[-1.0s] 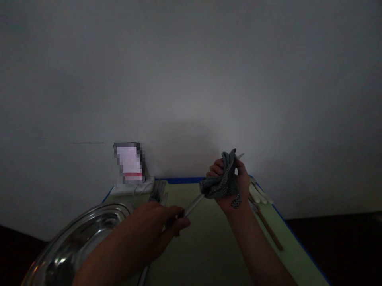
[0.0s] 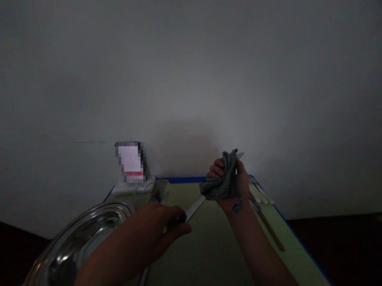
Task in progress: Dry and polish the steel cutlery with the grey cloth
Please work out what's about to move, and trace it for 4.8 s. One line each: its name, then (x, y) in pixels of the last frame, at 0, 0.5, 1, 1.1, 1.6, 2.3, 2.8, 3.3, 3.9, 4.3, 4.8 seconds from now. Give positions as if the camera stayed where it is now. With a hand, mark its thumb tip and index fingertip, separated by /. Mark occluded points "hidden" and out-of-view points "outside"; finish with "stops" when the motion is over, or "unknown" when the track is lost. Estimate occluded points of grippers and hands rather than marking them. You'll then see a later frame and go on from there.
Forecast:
grey cloth: (224, 181) (236, 184) (232, 187) (230, 188) (232, 183) (234, 184) (226, 182) (225, 188) (227, 188) (227, 191) (239, 206)
steel table knife: (200, 202) (209, 201) (209, 206) (207, 206) (205, 195) (207, 200) (192, 201) (186, 203) (190, 200) (193, 206) (201, 222)
left hand: (189, 226)/(184, 231) (179, 233)/(173, 243) (185, 256)/(175, 254) (186, 249)/(178, 247) (178, 228)/(175, 227) (189, 235)/(183, 232) (175, 235)/(167, 234) (163, 232)/(153, 239) (167, 232)/(158, 240) (172, 244)/(162, 249) (179, 261)/(163, 276)
right hand: (234, 155)/(228, 162) (250, 154)/(246, 172) (244, 156)/(241, 173) (242, 158)/(239, 175) (246, 154)/(242, 171) (250, 154)/(246, 172) (245, 151)/(234, 165) (252, 150)/(226, 153) (248, 161)/(228, 155) (246, 158)/(234, 167) (257, 169)/(249, 186)

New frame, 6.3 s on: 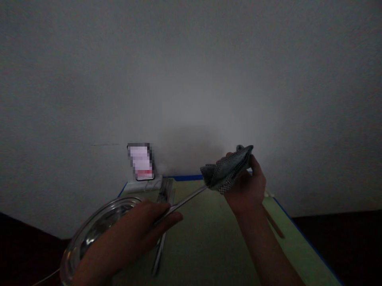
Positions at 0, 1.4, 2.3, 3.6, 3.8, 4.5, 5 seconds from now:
grey cloth: (227, 170) (221, 188) (236, 182) (205, 212) (224, 208) (209, 221) (228, 211)
steel table knife: (200, 191) (195, 199) (206, 203) (178, 190) (186, 192) (184, 206) (193, 197)
left hand: (181, 214)/(172, 228) (188, 211)/(185, 214) (163, 246)/(176, 226) (158, 177)/(155, 177) (145, 179)/(147, 181) (171, 207)/(175, 207) (159, 197)/(159, 196)
right hand: (249, 156)/(242, 153) (240, 156)/(229, 168) (252, 152)/(248, 168) (192, 207)/(190, 206) (211, 204)/(212, 208) (197, 217)/(202, 221) (215, 207)/(218, 210)

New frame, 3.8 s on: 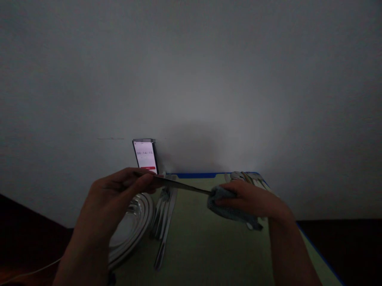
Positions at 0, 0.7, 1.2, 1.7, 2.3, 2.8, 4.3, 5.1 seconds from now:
grey cloth: (230, 207) (215, 219) (234, 210) (201, 217) (237, 205) (225, 207) (220, 211) (204, 217)
steel table knife: (192, 188) (189, 202) (198, 194) (190, 211) (189, 188) (185, 182) (180, 189) (124, 171)
left hand: (152, 173)/(154, 175) (176, 203)/(180, 203) (164, 192)/(165, 191) (186, 214)/(186, 218) (137, 186)/(134, 189) (156, 168)/(160, 176) (149, 176)/(148, 181) (110, 160)/(105, 159)
right hand: (216, 202)/(218, 206) (203, 214)/(207, 218) (221, 204)/(224, 208) (199, 218)/(202, 218) (221, 195)/(227, 200) (209, 196)/(217, 203) (203, 203)/(207, 206) (192, 213)/(195, 203)

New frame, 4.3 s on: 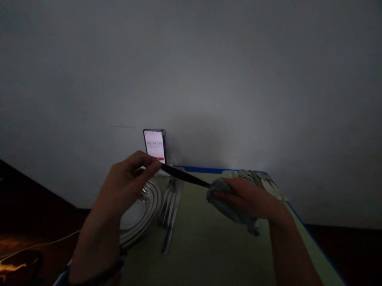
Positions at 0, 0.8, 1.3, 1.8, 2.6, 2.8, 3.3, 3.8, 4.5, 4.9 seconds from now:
grey cloth: (230, 205) (211, 210) (206, 216) (218, 218) (215, 221) (215, 221) (216, 221) (217, 219) (219, 195) (222, 195)
steel table knife: (192, 180) (142, 157) (210, 177) (227, 182) (242, 186) (241, 184) (235, 185) (238, 186) (242, 199) (242, 199)
steel table knife: (173, 216) (173, 216) (173, 216) (173, 216) (173, 216) (173, 216) (173, 216) (173, 216) (173, 216) (193, 212)
left hand: (163, 164)/(161, 170) (126, 145)/(121, 143) (203, 165)/(202, 163) (217, 216)/(216, 210) (216, 219)/(215, 214) (216, 220)/(214, 214) (216, 220)/(215, 214) (217, 219)/(215, 212) (202, 226)/(195, 205) (204, 230)/(200, 209)
right hand: (214, 195)/(217, 199) (200, 204)/(202, 195) (219, 190)/(215, 192) unknown

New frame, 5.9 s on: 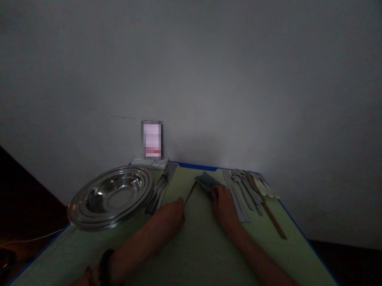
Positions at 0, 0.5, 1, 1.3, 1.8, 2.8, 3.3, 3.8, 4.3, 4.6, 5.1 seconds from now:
grey cloth: (209, 184) (202, 185) (198, 189) (197, 189) (209, 192) (195, 203) (196, 202) (199, 207) (200, 209) (201, 203) (197, 200)
steel table knife: (186, 199) (182, 193) (185, 189) (186, 194) (174, 187) (173, 191) (175, 193) (176, 194) stops
left hand: (179, 211)/(184, 209) (185, 197)/(188, 198) (187, 199)/(191, 204) (191, 204)/(194, 209) (181, 193)/(180, 199) (180, 194)/(186, 201) unknown
right hand: (215, 191)/(211, 190) (216, 184)/(211, 183) (215, 183)/(204, 184) (204, 191)/(212, 177) (209, 178)/(210, 177) (205, 199)/(200, 197) (202, 200)/(200, 196) (210, 199)/(208, 191) (208, 197)/(204, 189) (212, 189)/(210, 184) (208, 206)/(207, 206)

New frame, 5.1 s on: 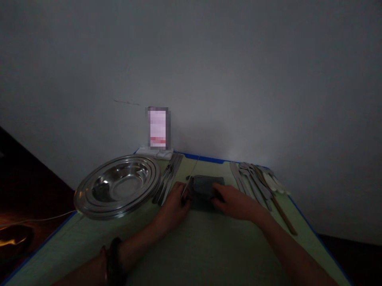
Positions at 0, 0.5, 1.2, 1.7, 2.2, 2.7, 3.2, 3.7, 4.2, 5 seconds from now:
grey cloth: (205, 192) (218, 191) (207, 195) (205, 190) (207, 198) (205, 188) (204, 180) (206, 177) (200, 176) (207, 177)
steel table knife: (186, 189) (187, 190) (185, 190) (192, 187) (195, 189) (199, 194) (200, 191) (205, 194) (200, 188) (206, 200)
left hand: (186, 200)/(190, 198) (188, 204)/(190, 200) (191, 198)/(192, 197) (194, 191)/(194, 198) (197, 193)/(197, 202) (199, 200)/(198, 196) (203, 197)/(197, 197) (202, 208)/(202, 207) (203, 198)/(201, 204) (201, 231)/(202, 232)
right hand: (216, 199)/(215, 199) (252, 178)/(251, 182) (217, 208)/(211, 193) (212, 184)/(212, 175) (205, 189)/(201, 182) unknown

